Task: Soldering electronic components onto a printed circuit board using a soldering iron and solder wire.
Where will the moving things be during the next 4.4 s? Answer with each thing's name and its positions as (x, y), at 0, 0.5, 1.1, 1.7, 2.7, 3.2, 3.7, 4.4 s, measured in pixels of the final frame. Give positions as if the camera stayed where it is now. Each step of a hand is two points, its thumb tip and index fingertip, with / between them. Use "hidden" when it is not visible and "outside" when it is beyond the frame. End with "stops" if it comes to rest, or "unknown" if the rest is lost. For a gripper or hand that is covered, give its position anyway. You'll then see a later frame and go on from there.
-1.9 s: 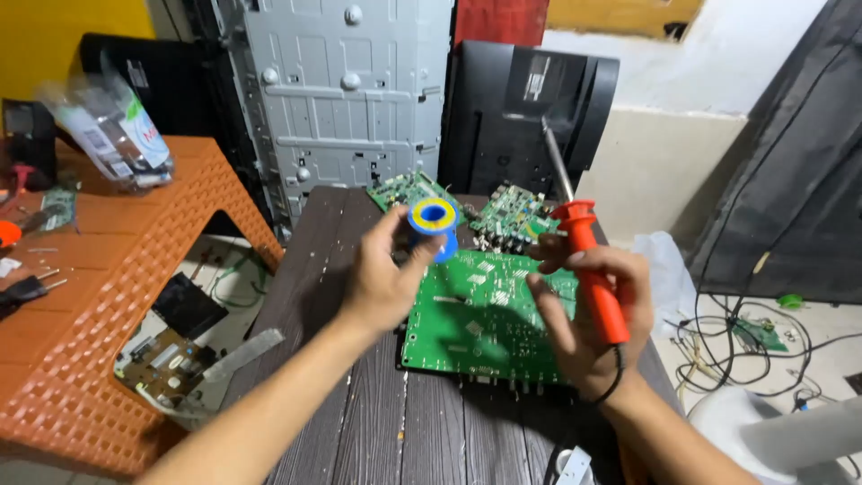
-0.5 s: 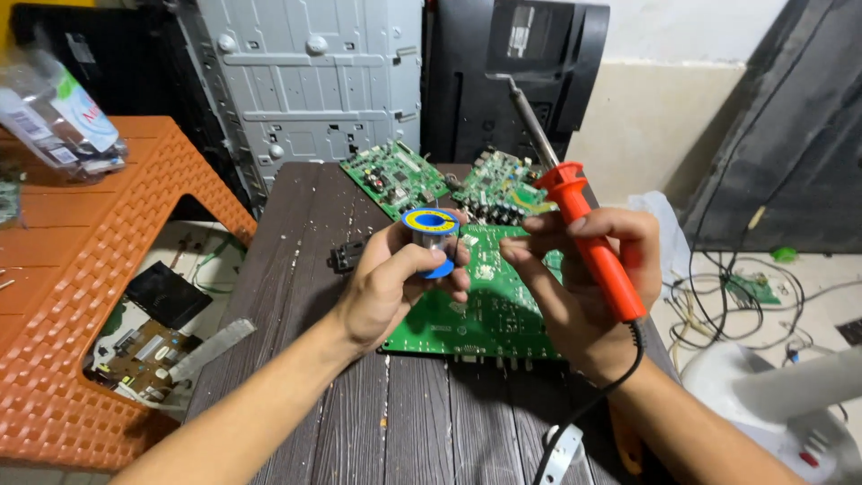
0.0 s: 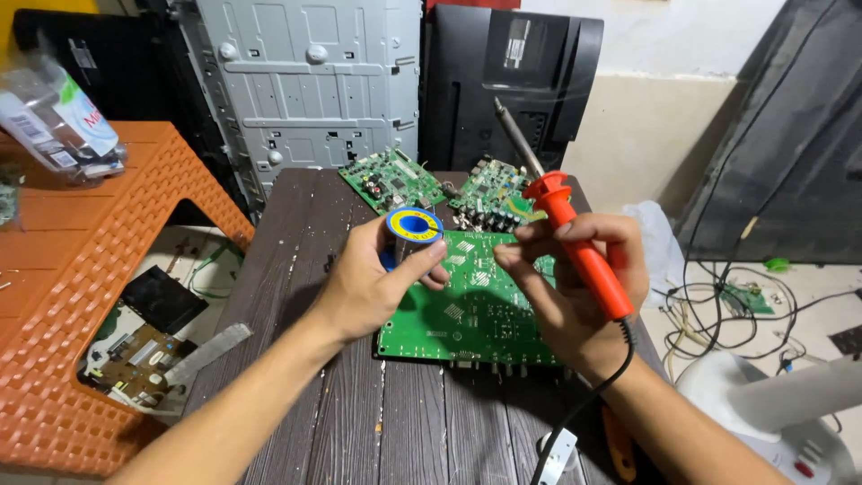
blue and yellow solder wire spool: (414, 237) (392, 231) (410, 247) (413, 250) (418, 253) (425, 256) stops
red-handled soldering iron: (562, 213) (611, 214) (569, 267) (563, 268) (561, 267) (561, 266) (562, 266) (571, 262)
left hand: (446, 250)/(441, 251) (417, 246)/(404, 225) (410, 264)/(407, 245) (405, 269)/(407, 252) (408, 270)/(411, 254) (411, 275)/(416, 256) stops
right hand: (506, 259)/(567, 238) (639, 217)/(622, 214) (607, 239)/(580, 269) (598, 236)/(570, 266) (595, 236)/(566, 265) (597, 237)/(568, 265) (601, 237)/(569, 265) (614, 237)/(581, 260)

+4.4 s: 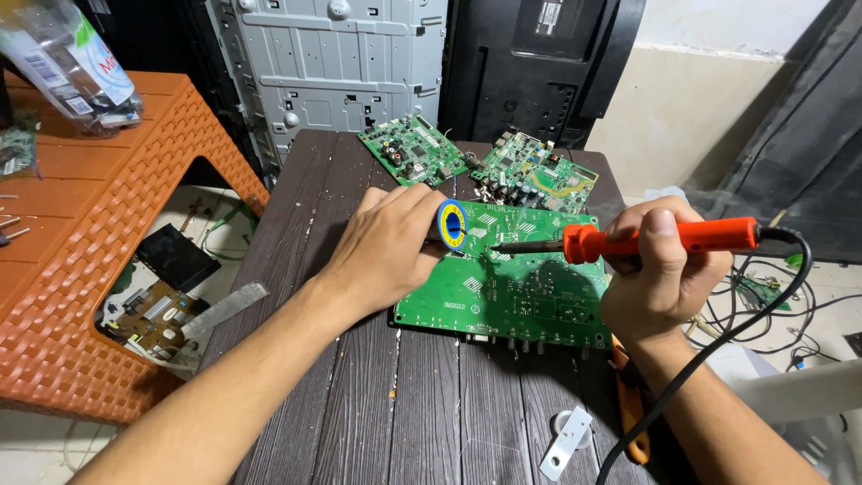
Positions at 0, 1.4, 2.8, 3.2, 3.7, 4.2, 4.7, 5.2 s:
blue and yellow solder wire spool: (447, 226) (451, 221) (472, 225) (469, 224) (461, 221) (452, 225) (454, 228) (459, 232)
left hand: (437, 243)/(439, 225) (447, 236)/(445, 218) (454, 238)/(459, 222) (451, 242)/(457, 220) (456, 250)/(452, 219) (431, 241)/(440, 224) (451, 247)/(446, 223) (449, 250)/(456, 217)

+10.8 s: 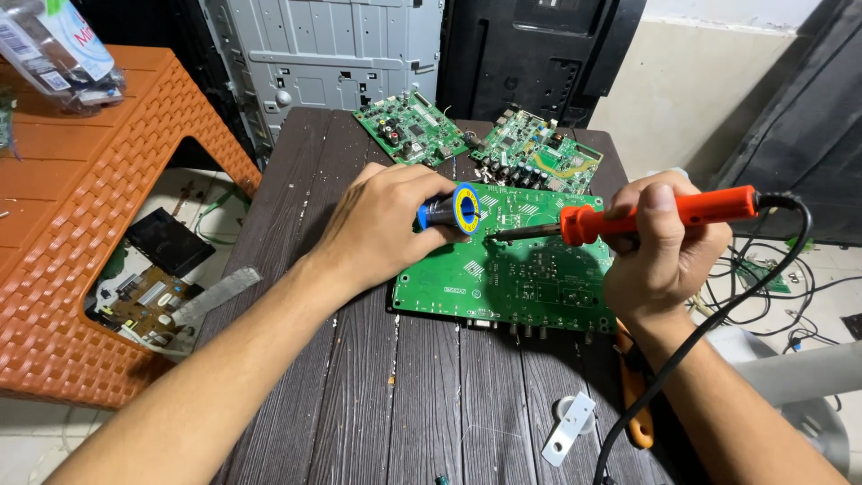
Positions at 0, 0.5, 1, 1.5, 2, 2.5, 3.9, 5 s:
left hand: (460, 231)/(458, 198) (457, 233)/(455, 198) (454, 234)/(453, 196) (459, 236)/(457, 200) (459, 239)/(458, 200) (463, 237)/(457, 202) (467, 243)/(457, 204) (465, 254)/(459, 223)
right hand: (657, 189)/(614, 220) (659, 190)/(616, 219) (667, 190)/(624, 222) (669, 189)/(624, 218) (655, 191)/(613, 222) (657, 194)/(617, 221) (662, 195)/(624, 222) (657, 208)/(621, 229)

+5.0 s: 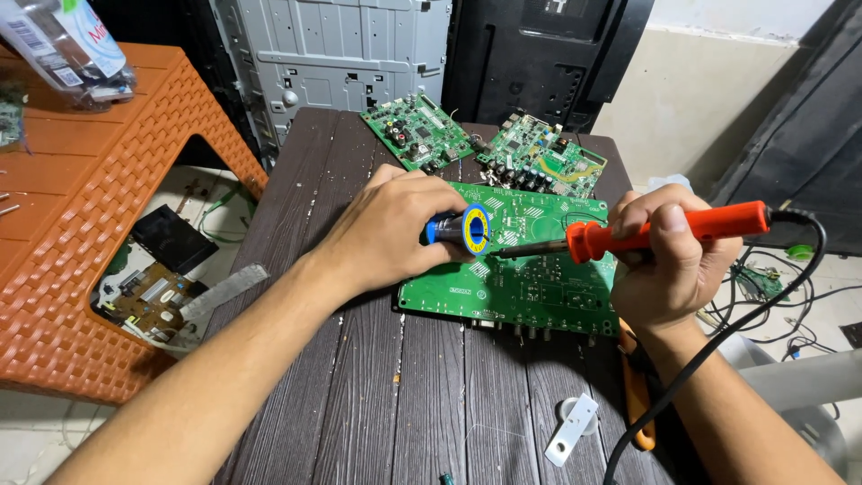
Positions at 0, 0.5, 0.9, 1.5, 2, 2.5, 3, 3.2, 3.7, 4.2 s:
red-handled soldering iron: (610, 237) (609, 239) (608, 239) (610, 239) (616, 238) (624, 238) (628, 237) (621, 238) stops
left hand: (471, 256)/(466, 225) (477, 258)/(470, 226) (473, 255)/(472, 226) (475, 260)/(474, 225) (466, 253)/(471, 220) (471, 244)/(470, 210) (466, 245)/(468, 214) (460, 239)/(465, 209) (460, 235)/(457, 204) (460, 235)/(454, 202)
right hand: (664, 213)/(627, 233) (662, 214)/(622, 234) (660, 214)/(621, 236) (664, 213)/(624, 235) (674, 213)/(635, 237) (681, 214)/(645, 236) (686, 212)/(650, 238) (677, 215)/(643, 243) (676, 217)/(639, 240) (671, 216)/(635, 238)

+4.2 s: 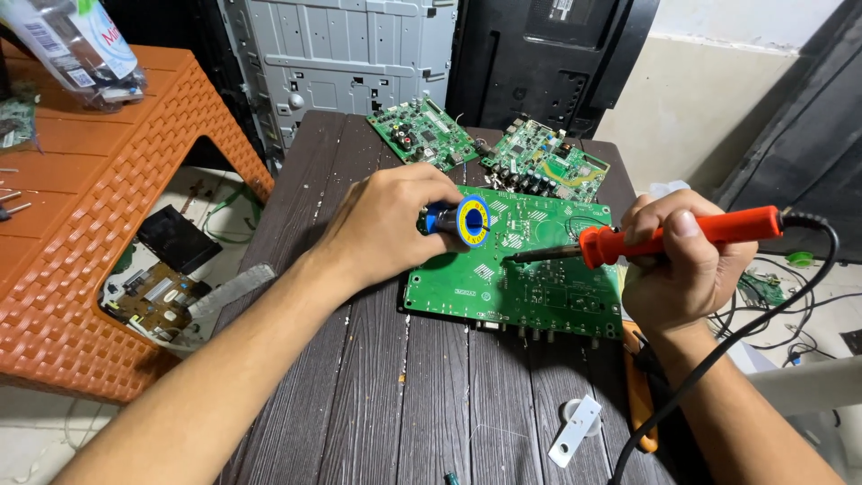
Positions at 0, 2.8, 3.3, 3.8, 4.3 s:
blue and yellow solder wire spool: (458, 221) (390, 185) (390, 185) (390, 185) (369, 176)
red-handled soldering iron: (624, 242) (661, 209) (721, 247) (722, 323) (733, 317)
left hand: (467, 238)/(460, 205) outside/(765, 12) unknown
right hand: (676, 221)/(639, 242) (676, 221)/(651, 201) (802, 223)/(738, 240) (788, 325)/(743, 323) (756, 336)/(741, 323)

